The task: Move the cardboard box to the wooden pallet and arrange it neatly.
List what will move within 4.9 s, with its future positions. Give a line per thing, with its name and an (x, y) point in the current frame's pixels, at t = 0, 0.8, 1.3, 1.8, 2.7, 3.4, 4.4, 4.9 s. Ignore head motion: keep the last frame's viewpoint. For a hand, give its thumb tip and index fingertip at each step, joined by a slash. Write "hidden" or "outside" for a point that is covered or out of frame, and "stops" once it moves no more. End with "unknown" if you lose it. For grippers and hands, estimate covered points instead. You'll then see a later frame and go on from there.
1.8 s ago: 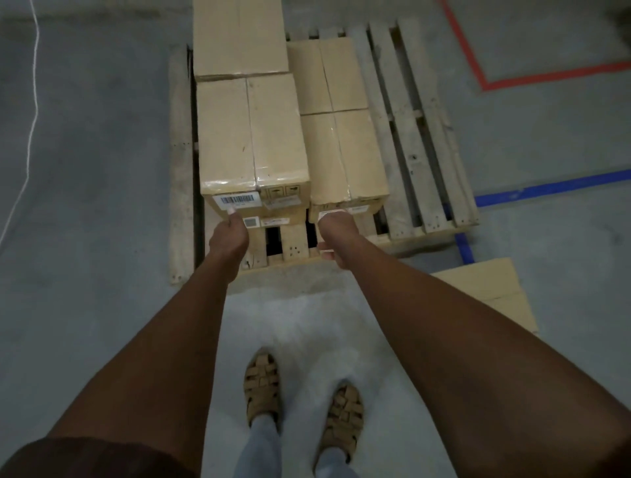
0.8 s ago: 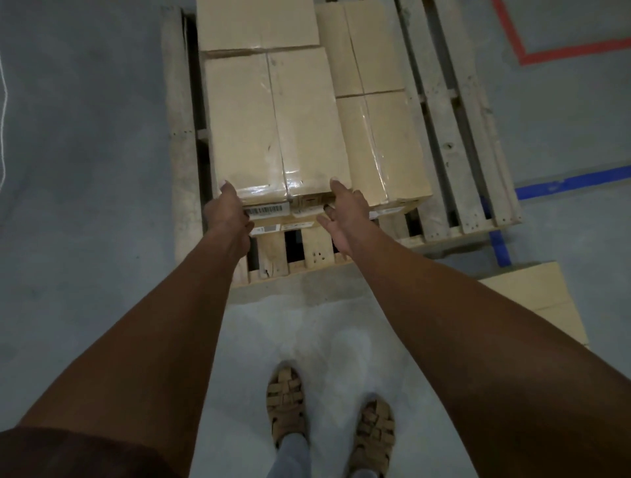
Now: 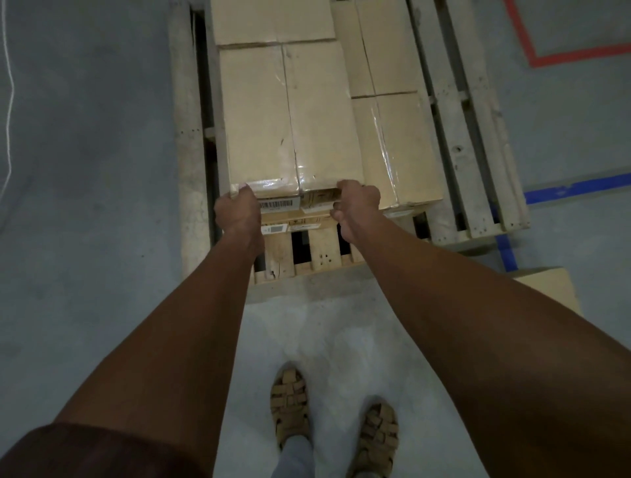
cardboard box with shiny tape: (291, 122) (280, 129) stops
cardboard box labeled 50/25: (550, 288) (550, 288) (550, 288) (550, 288) (509, 335) (533, 289) (443, 178) (434, 177)
left hand: (247, 187)/(247, 192) (300, 221)/(297, 220) (506, 343)/(503, 352) (512, 323)/(495, 313) (561, 296)/(515, 284) (605, 219)/(542, 228) (420, 96)/(409, 117) (400, 111)/(389, 121)
right hand: (338, 190)/(340, 191) (385, 222)/(380, 223) (511, 367)/(510, 368) (521, 364)/(513, 371) (608, 368)/(597, 389) outside (575, 135)/(587, 128) (541, 122)/(552, 124)

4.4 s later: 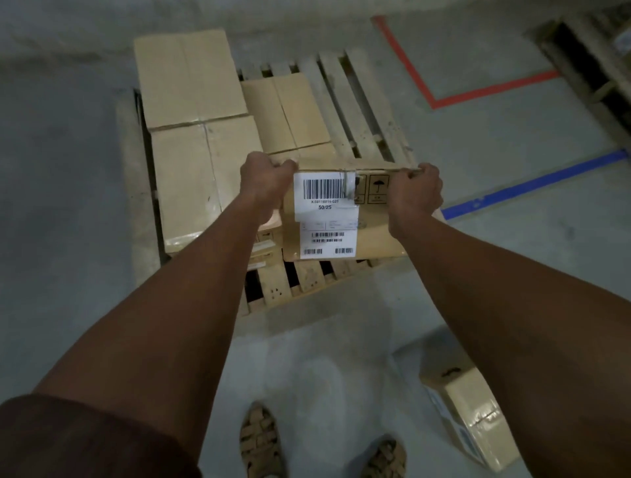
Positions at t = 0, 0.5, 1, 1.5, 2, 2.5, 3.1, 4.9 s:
cardboard box labeled 50/25: (345, 211) (341, 209) (349, 225) (352, 235) (377, 217) (365, 140) (353, 156) (342, 157)
left hand: (295, 158)/(288, 174) (288, 168)/(284, 175) (307, 229)/(301, 235) (318, 171)/(303, 208) (332, 135)/(318, 183) (306, 95)/(309, 132) (296, 138)/(295, 166) (343, 137)/(337, 158)
right hand: (412, 172)/(424, 165) (393, 164)/(406, 164) (406, 218)/(402, 234) (408, 182)/(401, 208) (453, 139)/(434, 182) (472, 121)/(434, 147) (433, 128)/(408, 151) (366, 91)/(384, 109)

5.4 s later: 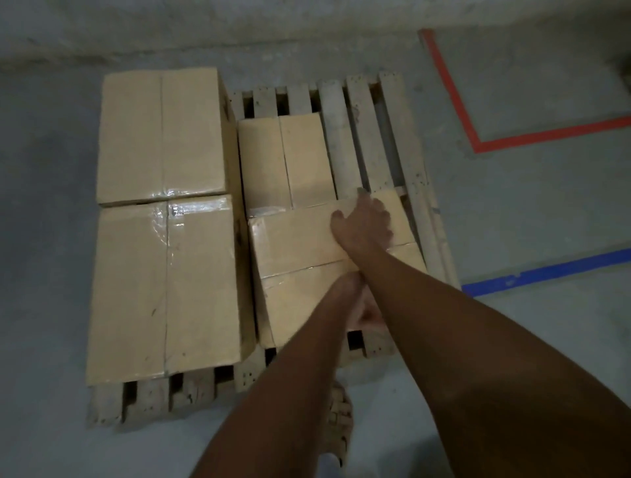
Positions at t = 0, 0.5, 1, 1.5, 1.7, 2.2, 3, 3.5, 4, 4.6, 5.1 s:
cardboard box labeled 50/25: (330, 264) (328, 262) (325, 255) (322, 167) (321, 206) (311, 196) (294, 144) (287, 125) (286, 134) (286, 132) (287, 149)
right hand: (337, 213)/(362, 191) (369, 254)/(404, 275) (405, 201)/(384, 230) (453, 196)/(402, 202) (443, 229)/(387, 224) (411, 175)/(371, 188) (335, 188)/(351, 175) (337, 169)/(335, 163) (339, 175)/(334, 174) (317, 184)/(353, 170) (356, 282)/(350, 281)

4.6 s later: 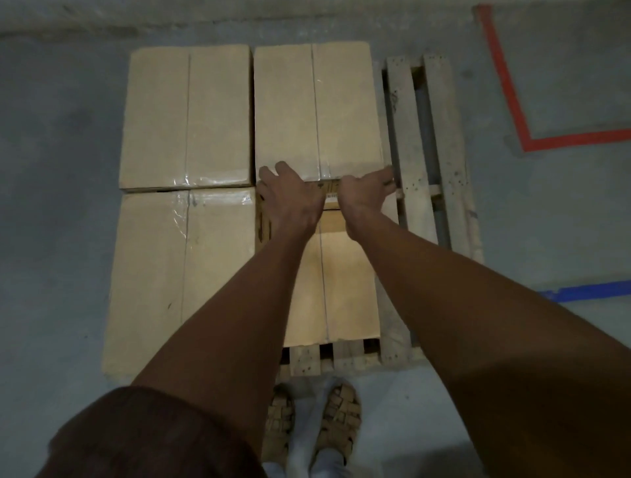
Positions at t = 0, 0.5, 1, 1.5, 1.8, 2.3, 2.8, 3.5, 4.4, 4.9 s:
cardboard box labeled 50/21: hidden outside outside outside outside outside outside (467, 386) (345, 300) (344, 317)
left hand: (309, 187)/(286, 171) (346, 300)/(345, 278) (396, 467)/(390, 453) outside outside outside outside (456, 285)/(376, 275) (239, 230)/(223, 266) (264, 274)/(274, 303)
right hand: (349, 182)/(389, 170) (382, 293)/(375, 291) outside outside outside outside outside outside (443, 233)/(458, 245) (428, 255)/(429, 254)

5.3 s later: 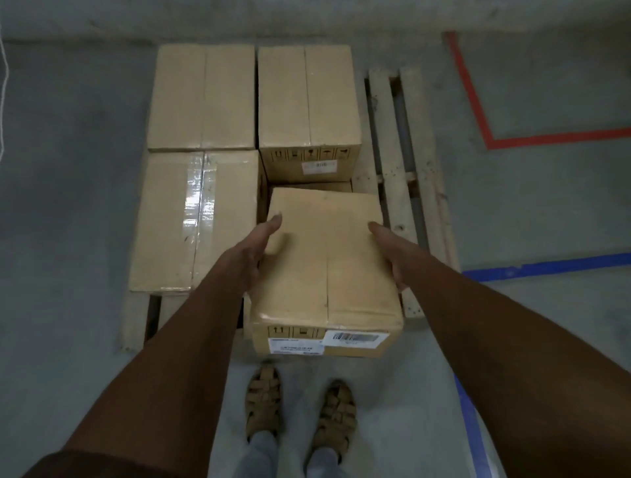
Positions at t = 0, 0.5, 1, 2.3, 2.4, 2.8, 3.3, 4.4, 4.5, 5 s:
cardboard box labeled 50/21: (326, 271) (334, 210) (335, 210) (314, 214) stops
left hand: (289, 217)/(276, 241) (209, 200)/(242, 229) (242, 235)/(250, 254) (276, 187)/(285, 199) (276, 184)/(286, 196) (266, 186)/(261, 197) (258, 174)/(269, 186) (277, 209)/(267, 193) (278, 209)/(268, 195) (233, 164)/(223, 145)
right hand: (369, 225)/(365, 246) (452, 210)/(395, 223) (447, 221)/(398, 225) (361, 175)/(361, 201) (362, 174)/(362, 199) (350, 172)/(363, 198) (310, 191)/(347, 178) (279, 221)/(303, 193) (280, 222)/(305, 194) (269, 138)/(276, 137)

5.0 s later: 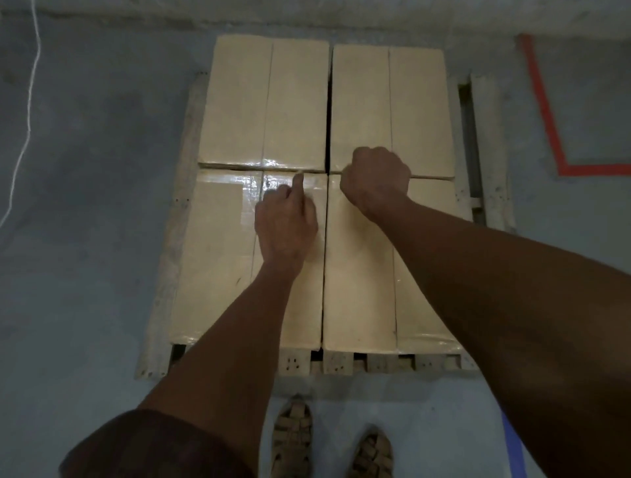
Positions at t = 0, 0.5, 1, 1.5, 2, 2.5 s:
left hand: (305, 195)/(295, 170) (295, 165)/(273, 158) (279, 164)/(214, 130) (282, 168)/(238, 145) (330, 173)/(327, 150) (323, 171)/(310, 144)
right hand: (352, 167)/(357, 163) (354, 188)/(409, 158) (356, 191)/(406, 154) (355, 193)/(403, 156) (348, 188)/(347, 143) (332, 172)/(347, 143)

